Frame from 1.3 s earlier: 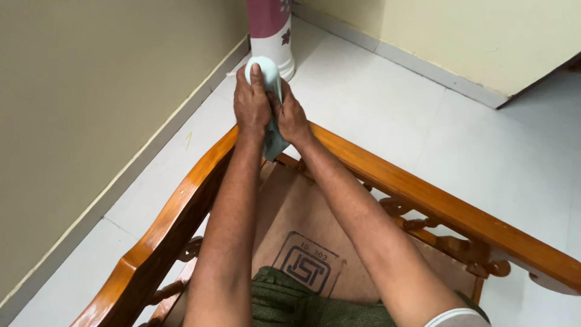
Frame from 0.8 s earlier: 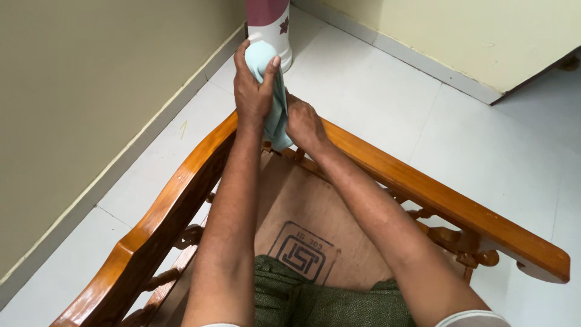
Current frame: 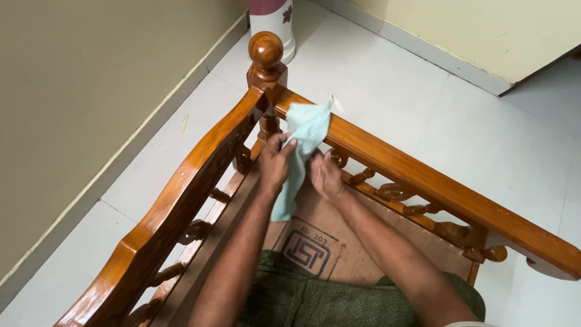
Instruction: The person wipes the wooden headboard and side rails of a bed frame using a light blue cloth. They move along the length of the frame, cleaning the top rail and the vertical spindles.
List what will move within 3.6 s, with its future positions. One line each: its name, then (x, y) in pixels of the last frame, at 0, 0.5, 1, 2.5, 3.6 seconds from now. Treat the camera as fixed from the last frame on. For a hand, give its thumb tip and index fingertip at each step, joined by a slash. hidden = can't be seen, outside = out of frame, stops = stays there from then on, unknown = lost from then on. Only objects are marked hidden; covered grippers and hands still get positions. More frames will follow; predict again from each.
light blue cloth: (300, 150) (289, 185) (283, 152) (274, 140) (319, 156)
left hand: (293, 139)/(293, 136) (276, 182)/(272, 177) (279, 170)/(265, 159) (281, 153)/(267, 148) (311, 108)/(290, 83)
right hand: (305, 168)/(302, 155) (306, 148)/(305, 162) (296, 141)/(289, 139) (286, 138)/(286, 142) (368, 115)/(398, 91)

